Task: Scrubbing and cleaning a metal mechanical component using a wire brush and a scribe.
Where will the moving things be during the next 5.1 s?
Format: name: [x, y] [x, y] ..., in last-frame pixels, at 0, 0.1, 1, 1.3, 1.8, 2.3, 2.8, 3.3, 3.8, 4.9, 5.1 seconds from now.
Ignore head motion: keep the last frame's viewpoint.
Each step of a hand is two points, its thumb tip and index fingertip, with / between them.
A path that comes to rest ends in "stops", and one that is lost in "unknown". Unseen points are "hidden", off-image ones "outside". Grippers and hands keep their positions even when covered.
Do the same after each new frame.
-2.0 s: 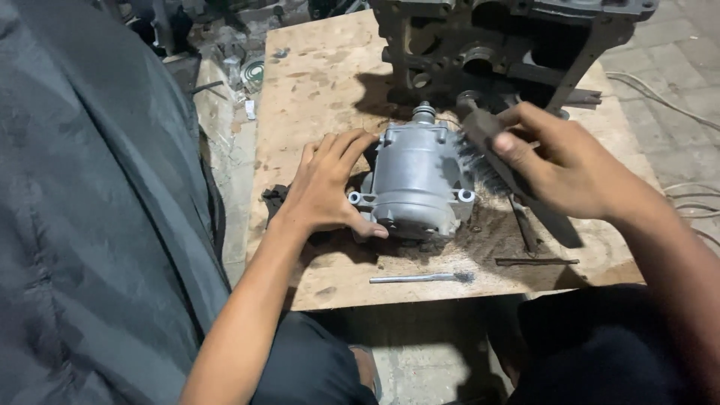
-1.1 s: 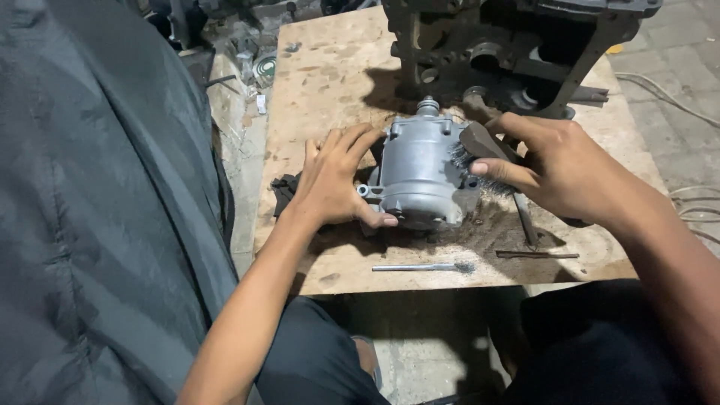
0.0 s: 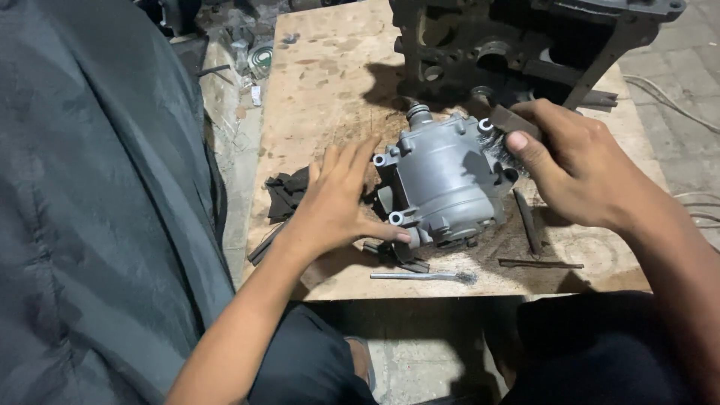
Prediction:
grey metal compressor: [442, 180] [442, 180] [440, 178] [446, 167] [408, 169] [425, 160] [452, 138] [450, 129] [450, 110] [453, 114] [450, 118]
large wooden-handled wire brush: [526, 139] [524, 141] [526, 170] [550, 137] [508, 137] [503, 155] [550, 127] [566, 126] [556, 135] [570, 120] [558, 131]
left hand: [411, 242]/[382, 137] [408, 238]/[381, 146] [408, 234]/[381, 152] [429, 219]/[377, 150] [427, 205]/[341, 141] [468, 164]/[358, 115] [490, 97]/[390, 81] [400, 78]/[400, 89] [375, 116]/[381, 96] [382, 182]/[369, 154] [390, 191]/[370, 170]
right hand: [512, 136]/[511, 130] [506, 141]/[512, 150] [501, 216]/[503, 139] [520, 177]/[537, 113] [480, 175]/[499, 111] [451, 202]/[487, 116] [492, 139]/[523, 102] [508, 130]/[530, 100] [536, 93]/[539, 100] [517, 103]/[544, 84] [553, 90]/[555, 105]

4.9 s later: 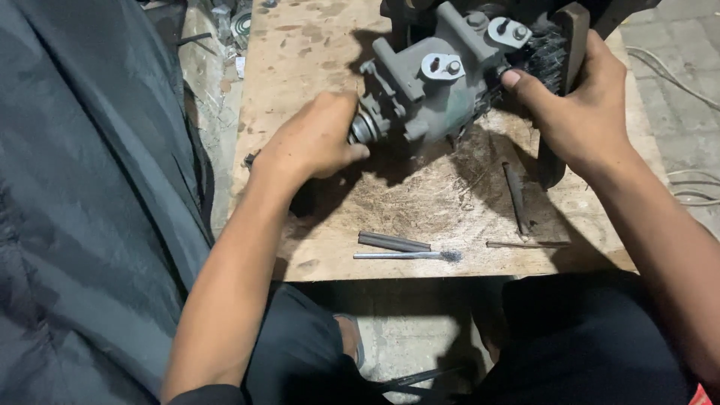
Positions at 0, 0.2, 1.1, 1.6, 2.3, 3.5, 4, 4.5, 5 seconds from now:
grey metal compressor: [439, 84] [436, 88] [430, 87] [430, 89] [422, 103] [403, 113] stops
large wooden-handled wire brush: [562, 90] [550, 102] [474, 121] [510, 91] [466, 160] [556, 179] stops
thin silver pencil wire brush: [406, 255] [406, 255] [406, 255] [406, 255] [406, 255] [473, 193] [481, 180] [487, 181] [478, 190]
left hand: [364, 159]/[351, 128] [372, 169]/[350, 146] [377, 160]/[355, 157] [378, 162]/[356, 156] [355, 163]/[349, 145] [335, 174]/[327, 129] [332, 175]/[327, 126] stops
right hand: [507, 72]/[538, 50] [546, 57]/[549, 74] [470, 115]/[478, 119] [487, 104]/[508, 107] [473, 209]/[461, 194] [459, 183]/[453, 194] [453, 155]/[455, 175] [443, 157]/[446, 172] [469, 159]/[460, 183]

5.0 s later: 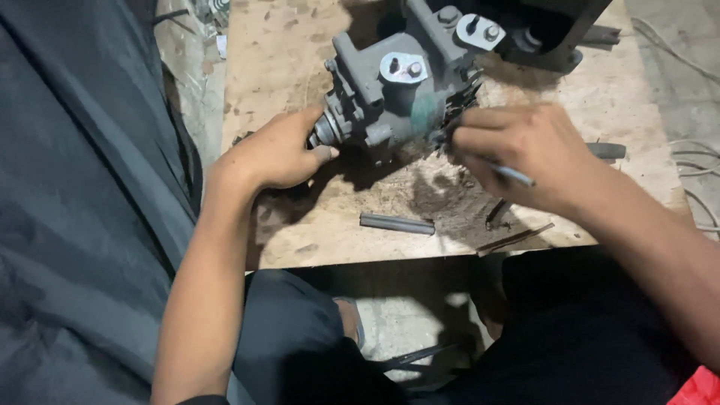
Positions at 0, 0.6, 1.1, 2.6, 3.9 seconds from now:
thin silver pencil wire brush: [489, 164] [492, 163] [482, 159] [501, 132] [501, 144]
left hand: [332, 150]/[324, 98] [334, 150]/[326, 96] [334, 151]/[325, 102] [336, 152]/[325, 104] [331, 147]/[326, 132]
right hand: [481, 131]/[471, 157] [476, 131]/[470, 157] [432, 135]/[439, 143] [454, 103]/[464, 100] [455, 132]/[454, 140]

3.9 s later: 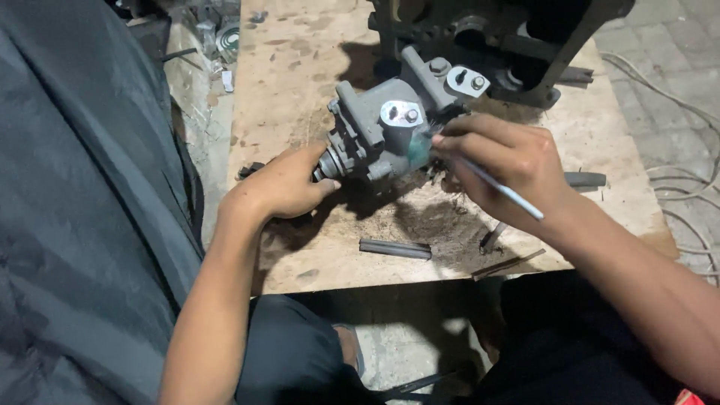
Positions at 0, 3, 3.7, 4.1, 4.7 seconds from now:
thin silver pencil wire brush: [486, 177] [535, 255] [495, 138] [495, 177] [474, 192]
left hand: [333, 180]/[327, 165] [330, 189]/[321, 142] [329, 187]/[317, 155] [321, 183]/[316, 155] [337, 181]/[321, 171]
right hand: [444, 166]/[444, 174] [507, 226]/[500, 211] [440, 142]/[451, 134] [444, 166]/[461, 173] [437, 171]/[444, 173]

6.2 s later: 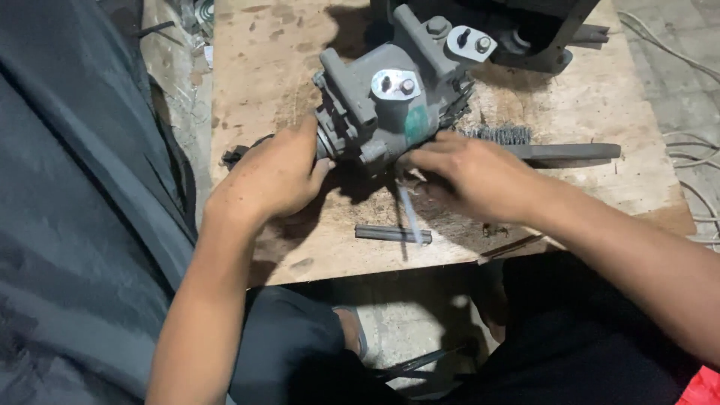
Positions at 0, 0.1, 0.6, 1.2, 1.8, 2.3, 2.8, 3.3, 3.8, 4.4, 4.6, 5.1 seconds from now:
dark flat metal scribe: [491, 228] [491, 228] [492, 211] [425, 106] [413, 126] [414, 117] [422, 113] [426, 112] [413, 130] [414, 132] [412, 137] [405, 142]
left hand: [324, 165]/[312, 140] [325, 165]/[310, 139] [326, 163]/[306, 143] [305, 160]/[295, 151] [321, 158]/[302, 153] [317, 159]/[303, 150] stops
right hand: [429, 183]/[417, 175] [454, 171]/[440, 173] [498, 215]/[486, 220] [428, 116]/[422, 96] [415, 133]/[418, 137] [417, 133]/[420, 134] [422, 128]/[436, 131] [425, 128]/[436, 127] [417, 143]/[424, 146] [425, 143]/[416, 144] [425, 144]/[417, 147] [421, 149]/[411, 149]

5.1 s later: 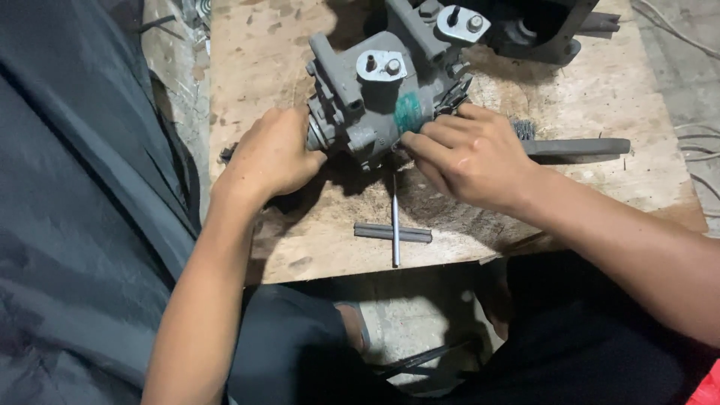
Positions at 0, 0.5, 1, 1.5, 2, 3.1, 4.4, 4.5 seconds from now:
thin silver pencil wire brush: [396, 217] [396, 217] [396, 217] [391, 222] [498, 172] [421, 188] [440, 187] [407, 191]
dark flat metal scribe: [401, 142] [404, 136] [409, 160] [429, 176] [454, 196] hidden hidden hidden
right hand: [419, 148]/[409, 148] [425, 141]/[408, 143] [432, 177]/[429, 179] [401, 207]/[395, 208] [474, 142]/[447, 132] [398, 192]/[386, 196] [414, 188]/[397, 197] [376, 203]/[373, 199]

